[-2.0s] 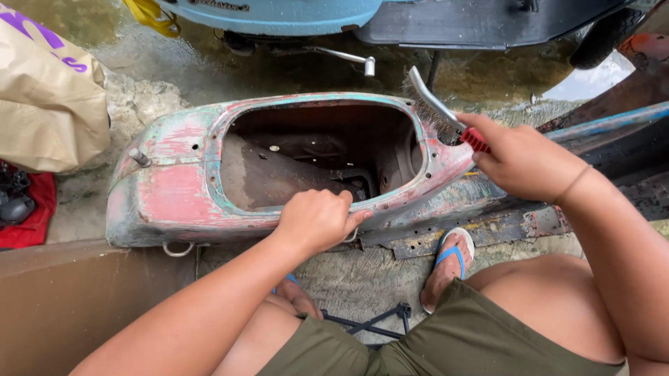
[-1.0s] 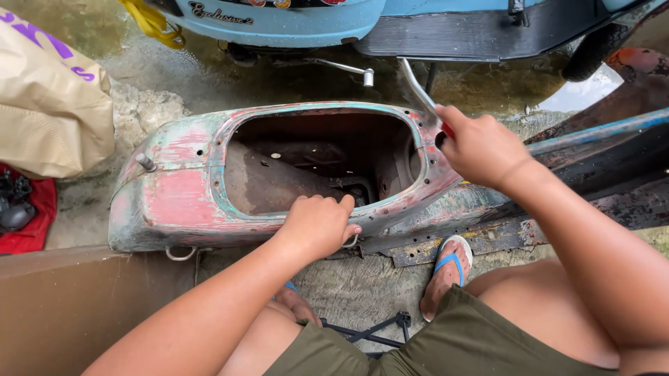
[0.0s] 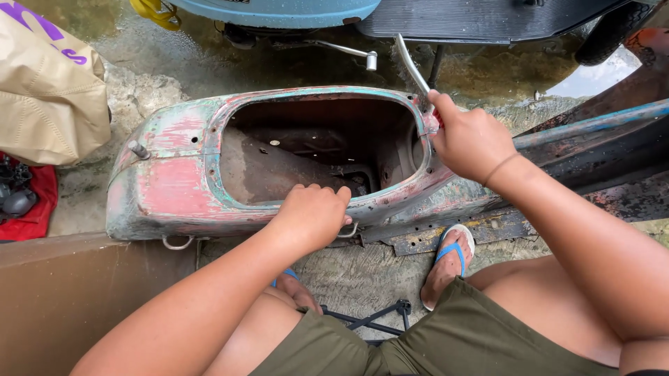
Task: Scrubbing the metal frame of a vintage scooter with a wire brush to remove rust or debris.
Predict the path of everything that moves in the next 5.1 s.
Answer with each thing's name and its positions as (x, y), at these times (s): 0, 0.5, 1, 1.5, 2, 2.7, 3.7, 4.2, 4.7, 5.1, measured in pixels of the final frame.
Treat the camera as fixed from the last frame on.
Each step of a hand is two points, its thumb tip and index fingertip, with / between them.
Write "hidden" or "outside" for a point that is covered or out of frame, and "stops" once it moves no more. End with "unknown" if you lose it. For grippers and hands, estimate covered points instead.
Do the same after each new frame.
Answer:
wire brush with red handle: (423, 87) (425, 83) (426, 97) (434, 94) (445, 109) (433, 85) (435, 88) (436, 94) (452, 107) (454, 110)
right hand: (444, 133)/(432, 105) (441, 128)/(434, 95) (451, 143)/(440, 109) (439, 139)/(446, 104) (473, 154)/(458, 115) (455, 121)/(444, 88) (458, 122)/(445, 90) (455, 126)/(445, 96) (474, 142)/(464, 110) (487, 151)/(467, 111)

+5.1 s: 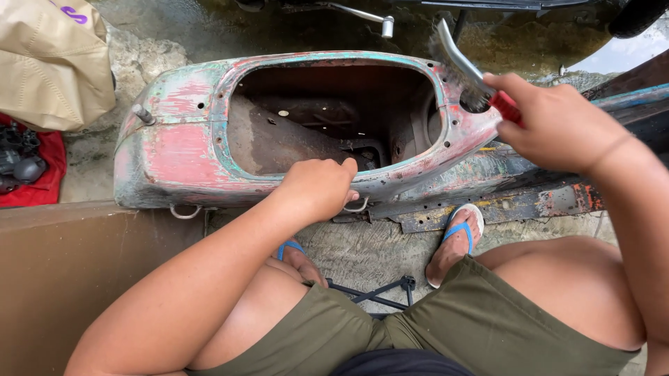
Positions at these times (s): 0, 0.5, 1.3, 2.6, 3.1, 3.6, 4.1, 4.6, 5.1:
wire brush with red handle: (476, 78) (465, 75) (453, 66) (465, 94) (470, 65) (458, 55) (466, 64) (463, 55) (451, 56)
right hand: (508, 124)/(489, 80) (496, 119)/(477, 74) (490, 110)/(460, 69) (516, 114)/(489, 91) (500, 102)/(489, 60) (483, 97)/(470, 59) (484, 121)/(484, 74) (479, 112)/(477, 67) (467, 111)/(460, 68)

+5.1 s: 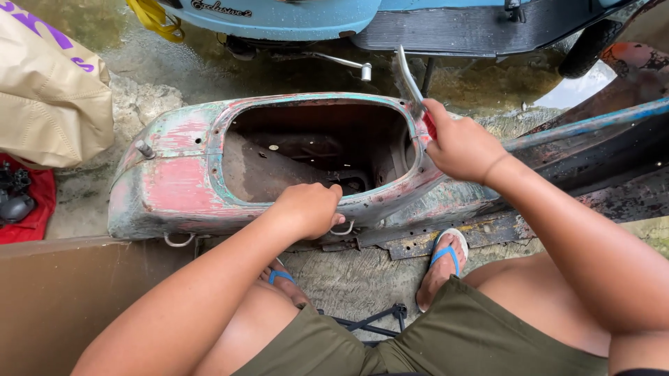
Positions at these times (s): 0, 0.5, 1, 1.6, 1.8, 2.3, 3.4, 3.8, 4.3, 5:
wire brush with red handle: (417, 96) (433, 117) (436, 116) (435, 110) (413, 86) (435, 112) (426, 98) (434, 106) (445, 113) (439, 98)
right hand: (434, 142)/(426, 106) (456, 171)/(445, 124) (456, 163)/(448, 121) (456, 156)/(447, 113) (429, 139)/(423, 94) (461, 157)/(445, 112) (440, 146)/(436, 102) (458, 152)/(447, 109) (467, 157)/(457, 114) (457, 142)/(448, 101)

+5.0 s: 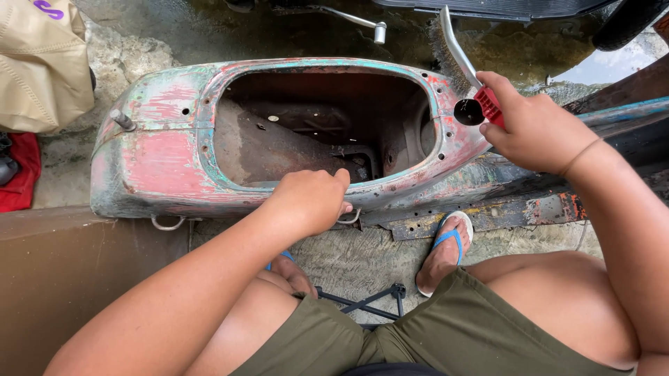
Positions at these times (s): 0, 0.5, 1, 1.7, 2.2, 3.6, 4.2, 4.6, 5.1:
wire brush with red handle: (470, 73) (469, 70) (465, 70) (463, 83) (466, 81) (462, 92) (459, 71) (496, 133) (514, 126)
right hand: (486, 128)/(480, 77) (487, 126)/(480, 74) (477, 128)/(477, 77) (492, 140)/(477, 85) (484, 140)/(475, 83) (485, 151)/(476, 99) (455, 128)/(469, 78) (523, 186)/(506, 130) (549, 166)/(530, 128)

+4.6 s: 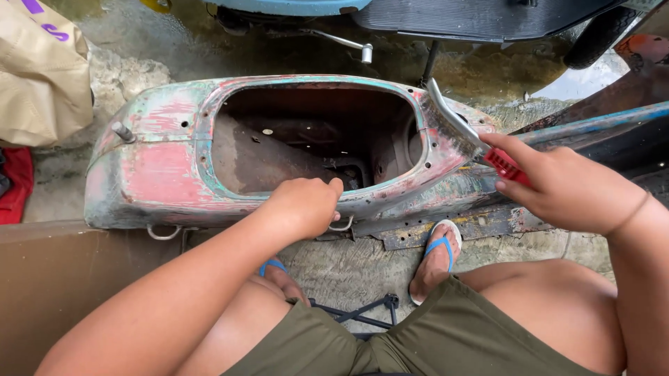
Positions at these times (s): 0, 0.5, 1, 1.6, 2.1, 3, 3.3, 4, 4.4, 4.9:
wire brush with red handle: (474, 140) (491, 134) (472, 125) (438, 147) (426, 152) (441, 149) (430, 116) (433, 148) (442, 146) (450, 147)
left hand: (336, 214)/(324, 200) (336, 213)/(324, 201) (336, 211)/(323, 197) (340, 210)/(329, 198) (315, 201)/(328, 197) (319, 203)/(325, 198) (330, 203)/(324, 195) stops
right hand: (500, 188)/(483, 137) (523, 169)/(505, 136) (496, 158)/(488, 126) (481, 178)/(453, 146) (487, 185)/(442, 156) (502, 192)/(458, 160) (480, 157)/(441, 121) (486, 195)/(447, 155) (495, 185)/(458, 154) (497, 188)/(466, 151)

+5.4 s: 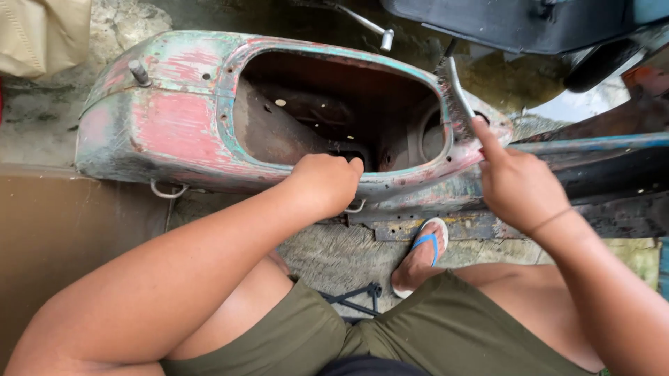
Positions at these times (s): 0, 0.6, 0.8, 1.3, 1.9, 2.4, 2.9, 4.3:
wire brush with red handle: (468, 112) (419, 65) (414, 65) (462, 96) (525, 86) (458, 77) (431, 73) (388, 39)
left hand: (333, 183)/(343, 178) (347, 182)/(345, 170) (349, 178)/(349, 171) (353, 193)/(349, 167) (404, 294)/(403, 238) (382, 308)/(377, 266) (384, 317)/(377, 281) (322, 193)/(325, 173)
right hand: (489, 168)/(476, 119) (424, 101)/(424, 62) (415, 113)/(420, 69) (473, 134)/(469, 94) (544, 122)/(529, 80) (473, 120)/(465, 82) (442, 115)/(442, 75) (390, 85)/(393, 37)

